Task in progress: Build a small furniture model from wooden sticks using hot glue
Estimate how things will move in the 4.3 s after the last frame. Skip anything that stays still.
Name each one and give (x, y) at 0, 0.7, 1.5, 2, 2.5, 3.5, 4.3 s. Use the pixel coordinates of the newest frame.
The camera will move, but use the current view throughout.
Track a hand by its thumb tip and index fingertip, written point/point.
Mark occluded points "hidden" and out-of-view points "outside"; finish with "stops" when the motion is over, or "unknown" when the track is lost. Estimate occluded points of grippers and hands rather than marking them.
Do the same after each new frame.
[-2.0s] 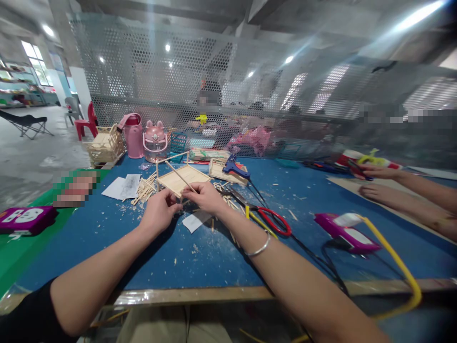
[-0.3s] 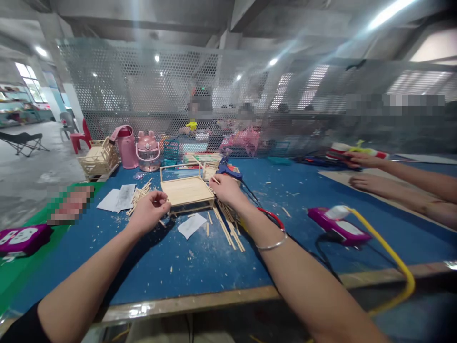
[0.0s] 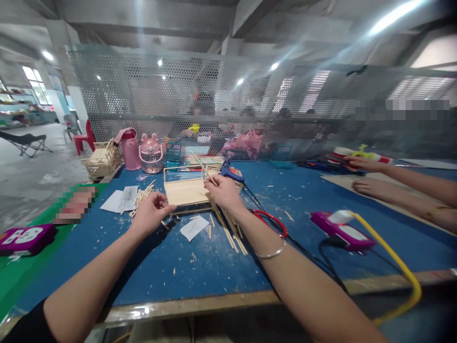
long wooden stick: (204, 168) (175, 180) (164, 187) (185, 194) (182, 206) (172, 201) (171, 202)
left hand: (174, 206)/(167, 201) (175, 206)/(170, 206) (172, 203)/(173, 205) (172, 203)/(173, 207) stops
right hand: (206, 182)/(206, 186) (179, 196)/(178, 200) (173, 199)/(176, 206) (183, 196)/(187, 200) (179, 203)/(176, 209) (171, 198)/(168, 210) (170, 200)/(169, 209)

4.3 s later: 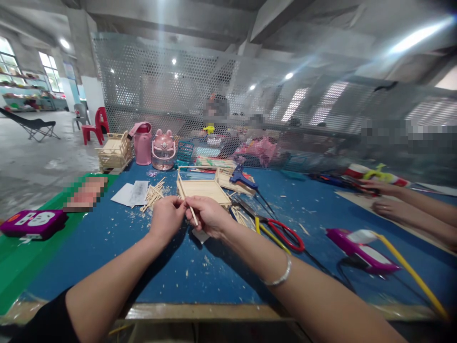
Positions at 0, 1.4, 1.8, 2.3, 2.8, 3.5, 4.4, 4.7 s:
long wooden stick: (188, 202) (203, 205) (194, 198) (193, 203) (190, 202) (189, 201) (190, 201) (206, 195)
right hand: (186, 199)/(186, 208) (201, 199)/(203, 205) (191, 195)/(197, 203) (188, 195)/(192, 212) (186, 194)/(191, 210) (186, 194)/(189, 210) (185, 191)/(188, 207) (198, 192)/(204, 206)

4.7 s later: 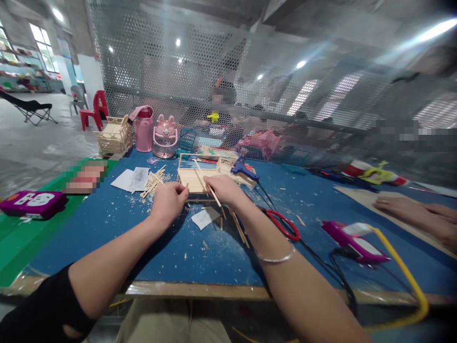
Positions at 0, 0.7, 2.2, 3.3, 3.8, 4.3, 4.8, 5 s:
blue hot glue gun: (244, 169) (242, 165) (219, 161) (214, 177) (214, 177) (214, 176) (213, 177) (236, 162)
short wooden stick piece: (187, 187) (187, 187) (167, 167) stops
left hand: (187, 189)/(187, 194) (189, 189)/(187, 196) (171, 172)/(174, 176) (164, 174)/(166, 178) (168, 177)/(171, 181) (169, 177)/(171, 181) (169, 177)/(171, 182) (166, 176)/(168, 180)
right hand: (200, 180)/(206, 193) (249, 155)/(245, 160) (220, 170)/(212, 177) (218, 181)/(222, 192) (218, 182)/(223, 189) (218, 182)/(217, 186) (219, 184)/(217, 188) (236, 168)/(231, 170)

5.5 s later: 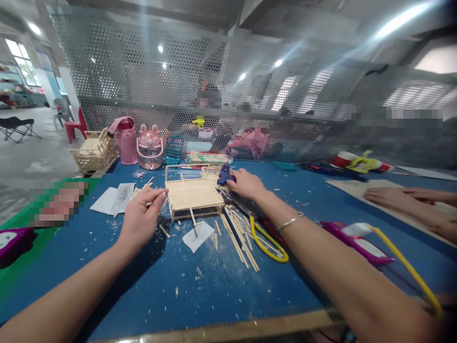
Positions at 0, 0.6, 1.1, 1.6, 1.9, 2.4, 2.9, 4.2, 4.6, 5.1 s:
left hand: (165, 195)/(169, 192) (169, 195)/(167, 214) (166, 215)/(168, 214) (176, 214)/(177, 219) stops
right hand: (227, 181)/(231, 176) (170, 200)/(165, 197) (178, 197)/(177, 202) (179, 200)/(176, 204) (178, 201)/(176, 207) (176, 201)/(175, 206) (175, 202)/(175, 208) stops

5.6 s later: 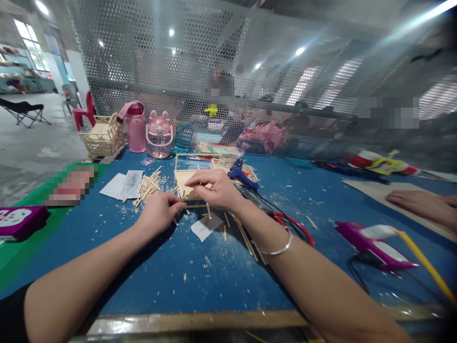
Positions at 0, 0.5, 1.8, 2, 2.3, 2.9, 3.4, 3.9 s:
long wooden stick: (206, 202) (206, 202) (206, 202) (206, 202) (206, 202) (206, 202) (205, 182) (221, 158)
left hand: (184, 204)/(184, 209) (185, 204)/(186, 209) (177, 195)/(170, 199) (175, 192)/(169, 197) (172, 192)/(168, 194) (181, 195)/(174, 194) stops
right hand: (197, 186)/(185, 189) (195, 186)/(181, 182) (236, 190)/(225, 188) (234, 197)/(226, 195) (236, 213)/(234, 217) (225, 196)/(217, 194) (223, 189)/(220, 174) (229, 186)/(225, 186)

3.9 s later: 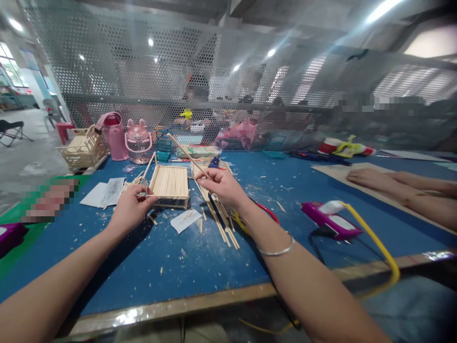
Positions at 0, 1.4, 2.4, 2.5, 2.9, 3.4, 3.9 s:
long wooden stick: (190, 157) (172, 175) (177, 190) (177, 189) (180, 171) (184, 156) (182, 168)
left hand: (157, 196)/(152, 197) (157, 197)/(152, 197) (152, 191)/(152, 189) (152, 190)/(151, 186) (172, 203)/(172, 201) (187, 195)/(186, 196) (188, 192)/(187, 193)
right hand: (198, 181)/(196, 182) (189, 191)/(190, 183) (204, 191)/(205, 197) (204, 191)/(205, 197) (207, 182)/(206, 185) (208, 173)/(203, 175) (206, 181)/(200, 183)

